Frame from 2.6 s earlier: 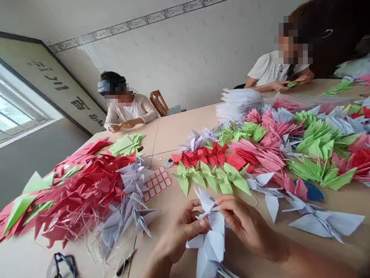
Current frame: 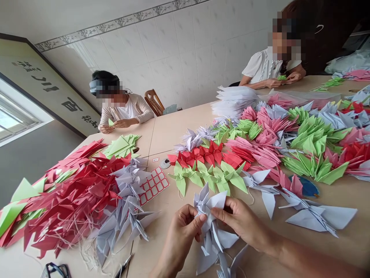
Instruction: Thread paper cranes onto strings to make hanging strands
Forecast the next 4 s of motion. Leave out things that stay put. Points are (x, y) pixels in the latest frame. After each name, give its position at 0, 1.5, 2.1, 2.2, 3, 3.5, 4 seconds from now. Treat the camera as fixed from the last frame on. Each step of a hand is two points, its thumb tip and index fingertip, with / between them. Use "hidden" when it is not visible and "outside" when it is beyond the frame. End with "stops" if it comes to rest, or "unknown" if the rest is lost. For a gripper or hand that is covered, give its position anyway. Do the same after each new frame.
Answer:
strand of pale blue paper cranes: (213, 233) (216, 238) (217, 242) (217, 242) (214, 242) (208, 247) (207, 242)
left hand: (207, 212)/(199, 223) (216, 224)/(208, 234) (213, 218)/(206, 238) (212, 217)/(204, 238) (211, 228)/(207, 230) (213, 231)/(202, 239) (209, 224)/(211, 226)
right hand: (208, 207)/(211, 215) (207, 212)/(207, 212) (207, 210)/(211, 220) (207, 210)/(212, 221) (224, 193)/(219, 206) (215, 214)/(206, 200) (220, 197)/(220, 202)

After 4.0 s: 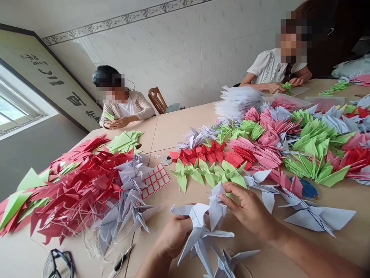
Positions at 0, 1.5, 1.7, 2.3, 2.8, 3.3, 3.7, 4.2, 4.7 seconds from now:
left hand: (209, 218)/(212, 220) (196, 211)/(203, 213) (197, 213)/(202, 209) (200, 216)/(200, 212) (200, 219)/(200, 215) (202, 219)/(206, 208) (208, 223)/(210, 206) (214, 221)/(213, 215) (216, 221)/(207, 214)
right hand: (221, 193)/(220, 198) (217, 200)/(217, 207) (216, 202)/(216, 207) (214, 207)/(209, 206) (212, 207)/(209, 212) (212, 218)/(208, 210) (213, 217)/(206, 212) (209, 212)/(205, 213) (208, 209)/(204, 213)

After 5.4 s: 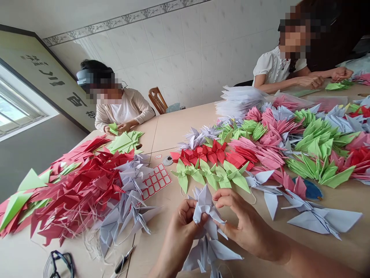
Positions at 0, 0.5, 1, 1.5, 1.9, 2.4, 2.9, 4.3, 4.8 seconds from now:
strand of pale blue paper cranes: (208, 239) (211, 243) (213, 243) (213, 245) (213, 244) (214, 244) (213, 243) (216, 239) (216, 237)
left hand: (210, 212)/(204, 212) (215, 216)/(210, 215) (221, 224)/(213, 216) (215, 215)/(211, 215) (214, 216)/(212, 215) (218, 219)/(212, 215) (221, 222)/(214, 215) (208, 228)/(213, 224) (206, 220)/(212, 215)
right hand: (222, 216)/(216, 210) (218, 211)/(216, 216) (217, 212)/(214, 208) (219, 213)/(213, 208) (219, 211)/(214, 205) (217, 212)/(211, 203) (217, 211)/(212, 204) (218, 211)/(213, 213) (220, 204)/(214, 204)

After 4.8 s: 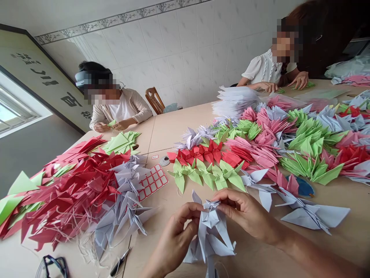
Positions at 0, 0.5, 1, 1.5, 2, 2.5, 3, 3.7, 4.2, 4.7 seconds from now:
strand of pale blue paper cranes: (212, 236) (214, 236) (213, 233) (209, 224) (206, 210) (206, 212) (204, 210) (207, 213) (208, 214) (207, 210)
left hand: (202, 219)/(208, 215) (213, 230)/(210, 220) (206, 228)/(211, 229) (189, 182)/(191, 180) (196, 186)/(198, 167) (199, 183)/(201, 181) (195, 178)/(190, 174) (198, 189)/(191, 185) (202, 186)/(191, 182) (202, 182)/(196, 175)
right hand: (215, 204)/(209, 204) (217, 206)/(209, 205) (216, 200)/(209, 200) (208, 185)/(200, 181) (199, 179)/(192, 171) (202, 180)/(205, 186) (200, 191)/(195, 174) (197, 188)/(192, 182) (197, 188)/(197, 183) (198, 184)/(203, 185)

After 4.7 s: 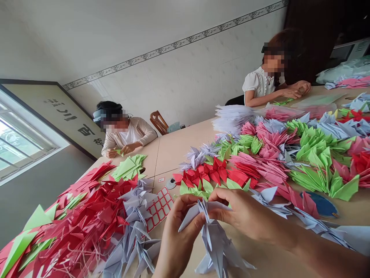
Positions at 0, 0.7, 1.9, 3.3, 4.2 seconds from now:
left hand: (208, 210)/(202, 201) (208, 211)/(203, 204) (206, 206)/(199, 215) (206, 206)/(196, 215) (200, 203)/(194, 205)
right hand: (204, 212)/(211, 212) (204, 208)/(216, 215) (207, 219)/(216, 223) (206, 219)/(223, 220) (204, 217)/(223, 219)

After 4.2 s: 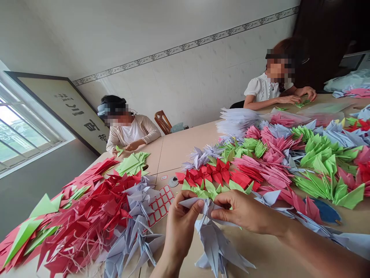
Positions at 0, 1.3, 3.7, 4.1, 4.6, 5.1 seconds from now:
strand of pale blue paper cranes: (214, 239) (214, 237) (235, 263) (234, 254) (229, 252) (218, 258)
left hand: (205, 199)/(198, 201) (199, 195)/(194, 194) (190, 269)/(188, 250) (226, 269)/(230, 238) (208, 263)/(215, 251) outside/(178, 252)
right hand: (208, 213)/(226, 216) (210, 207)/(228, 213) (295, 277)/outside (249, 252)/(243, 251) (255, 241)/(253, 254) (226, 264)/(218, 253)

